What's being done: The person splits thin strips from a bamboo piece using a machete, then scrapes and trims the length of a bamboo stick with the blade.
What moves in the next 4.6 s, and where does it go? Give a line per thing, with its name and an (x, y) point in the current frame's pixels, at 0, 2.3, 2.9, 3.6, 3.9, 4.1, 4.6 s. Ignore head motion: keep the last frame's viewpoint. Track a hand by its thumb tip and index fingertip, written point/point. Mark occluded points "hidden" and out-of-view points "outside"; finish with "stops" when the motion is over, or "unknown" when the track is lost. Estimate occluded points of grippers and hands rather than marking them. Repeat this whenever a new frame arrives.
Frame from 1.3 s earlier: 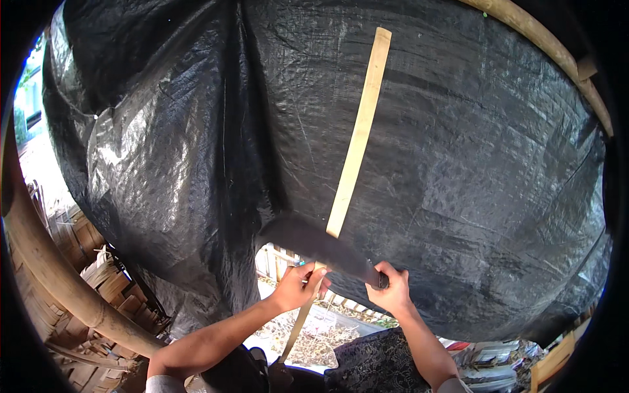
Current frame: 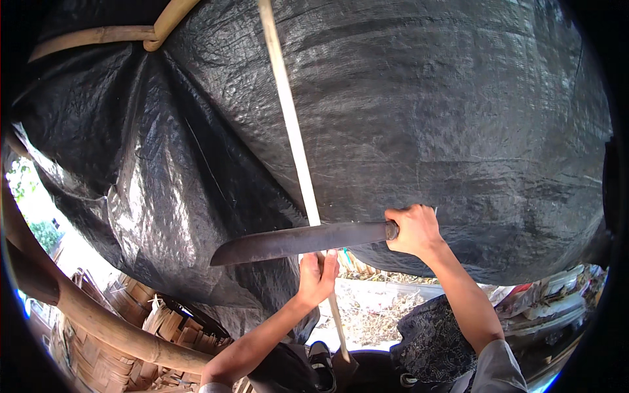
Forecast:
long flat bamboo strip: (307, 187) (329, 210) (323, 212) (322, 208) (316, 207) (311, 212) (307, 211)
machete: (316, 238) (324, 255) (331, 191) (328, 233) (320, 227) (328, 189) (334, 187)
left hand: (330, 252)/(332, 251) (339, 273)/(337, 275) (335, 269)/(332, 269) (334, 272)/(330, 272) (331, 272)/(326, 272) (327, 270)/(324, 269) (325, 270)/(320, 271)

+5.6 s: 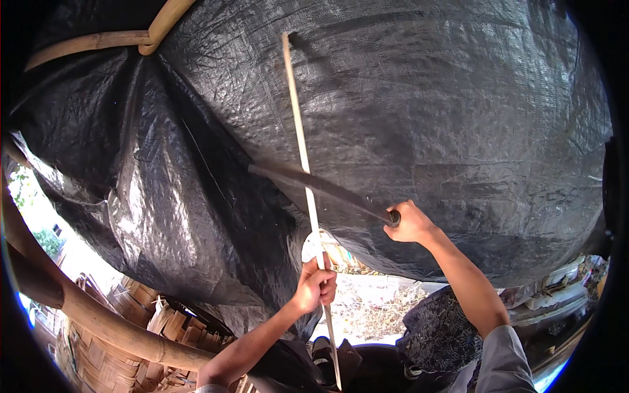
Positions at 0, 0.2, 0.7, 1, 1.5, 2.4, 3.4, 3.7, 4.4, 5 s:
long flat bamboo strip: (312, 206) (319, 201) (314, 210) (312, 212) (328, 210) (337, 213) (344, 213) (334, 214) (337, 220) (330, 220)
machete: (326, 188) (333, 220) (326, 199) (322, 205) (317, 263) (323, 258) (354, 166) (326, 276) (327, 261) (319, 273)
left hand: (331, 272)/(326, 272) (336, 273)/(331, 272) (331, 265)/(327, 266) (330, 266)/(327, 267) (341, 268)/(338, 277) (349, 267)/(345, 265) (349, 263)/(339, 264) (350, 267)/(345, 258) (340, 262)/(341, 280) (326, 250)/(333, 277)
right hand: (391, 223)/(387, 215) (395, 223)/(392, 215) (365, 248)/(372, 237) (350, 250)/(361, 253) (343, 262)/(362, 242) (346, 261)/(374, 237) (360, 216)/(388, 218) (358, 268)/(378, 244) (347, 271)/(374, 245) (333, 279)/(365, 249)

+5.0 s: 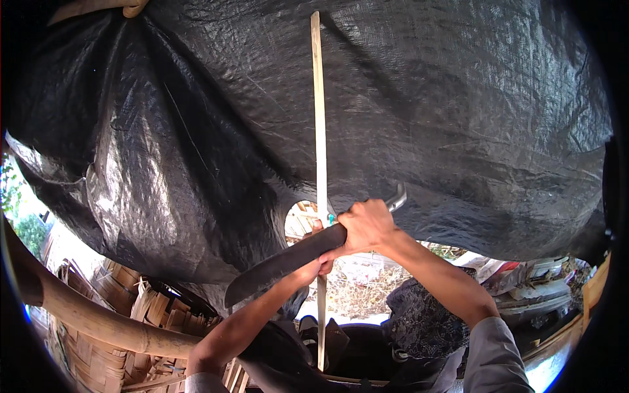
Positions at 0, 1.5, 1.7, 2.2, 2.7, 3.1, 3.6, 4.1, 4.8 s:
long flat bamboo strip: (321, 192) (312, 194) (309, 195) (309, 182) (311, 195) (308, 183) (302, 193) (301, 177) (310, 191)
machete: (310, 249) (306, 224) (301, 236) (307, 198) (309, 228) (308, 201) (284, 146) (289, 207) (290, 180)
left hand: (316, 224)/(325, 253) (314, 218)/(323, 241) (309, 221)/(321, 244) (310, 216)/(323, 239) (312, 219)/(326, 242) (311, 217)/(325, 242) (303, 214)/(320, 238) (308, 218)/(324, 239) (311, 216)/(327, 239)
right hand: (326, 255)/(358, 224) (324, 240)/(357, 214) (321, 240)/(353, 215) (324, 217)/(355, 200) (325, 228)/(355, 205) (321, 210)/(359, 186) (304, 168)/(347, 160) (304, 200)/(338, 175) (305, 170)/(338, 139)

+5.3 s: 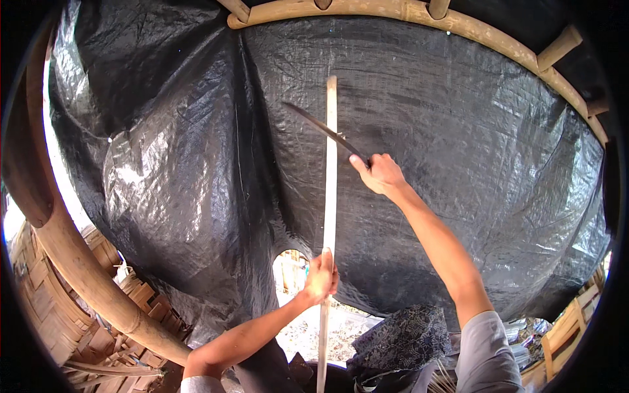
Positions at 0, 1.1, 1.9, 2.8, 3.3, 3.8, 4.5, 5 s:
long flat bamboo strip: (329, 226) (339, 227) (364, 225) (295, 221) (283, 221) (287, 204) (302, 196) (298, 260)
machete: (334, 136) (341, 145) (345, 182) (353, 305) (369, 298) (354, 281) (343, 284) (363, 308)
left hand: (326, 249)/(333, 271) (329, 257)/(335, 284) (345, 264)/(348, 291) (306, 251)/(313, 258) (292, 247)/(301, 258) (292, 220)/(296, 225) (310, 195)/(315, 207) (288, 184)/(303, 194)
right hand: (349, 168)/(370, 177) (361, 151)/(381, 163) (367, 193)/(385, 211) (360, 313)/(370, 307) (373, 305)/(381, 300) (357, 282)/(366, 289) (357, 292)/(338, 305) (376, 312)/(356, 324)

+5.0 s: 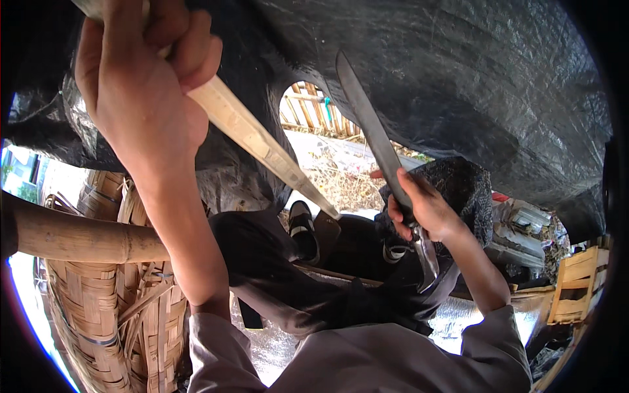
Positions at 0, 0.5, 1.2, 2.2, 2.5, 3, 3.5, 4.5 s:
long flat bamboo strip: (211, 96) (161, 27) (165, 50) (178, 222) (223, 340) (219, 351) (171, 115) (174, 51)
machete: (385, 157) (328, 137) (300, 173) (264, 211) (234, 288) (252, 298) (285, 175) (279, 126)
left hand: outside outside outside/(174, 2) unknown
right hand: (403, 166)/(376, 181) (370, 170)/(328, 188) (333, 213)/(332, 231) (306, 264)/(329, 273) (294, 311)/(311, 315) (307, 321)/(310, 317) (307, 233)/(334, 262) (274, 158)/(308, 197)

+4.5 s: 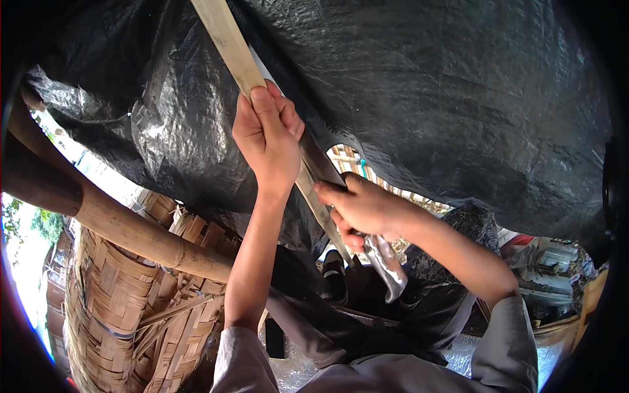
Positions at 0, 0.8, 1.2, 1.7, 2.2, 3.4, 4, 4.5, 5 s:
long flat bamboo strip: (270, 118) (264, 115) (269, 145) (292, 158) (279, 153) (304, 96) (321, 101) (333, 100) (359, 99)
machete: (322, 169) (340, 209) (326, 223) (350, 249) (332, 236) (390, 146) (391, 153) (394, 151) (351, 156)
left hand: (256, 89)/(279, 97) (262, 96)/(276, 89) (240, 92)/(259, 90) (253, 95)/(264, 89) (225, 97)/(251, 88) (321, 131)/(322, 120) (339, 145)/(341, 142) (348, 155)/(345, 143) (359, 151)/(366, 162)
right hand: (318, 188)/(338, 215) (346, 226)/(362, 238) (346, 248)/(360, 263) (358, 262)/(368, 273) (343, 257)/(347, 271) (391, 176)/(403, 196) (391, 185)/(402, 199) (393, 180)/(402, 202) (394, 159)/(391, 142)

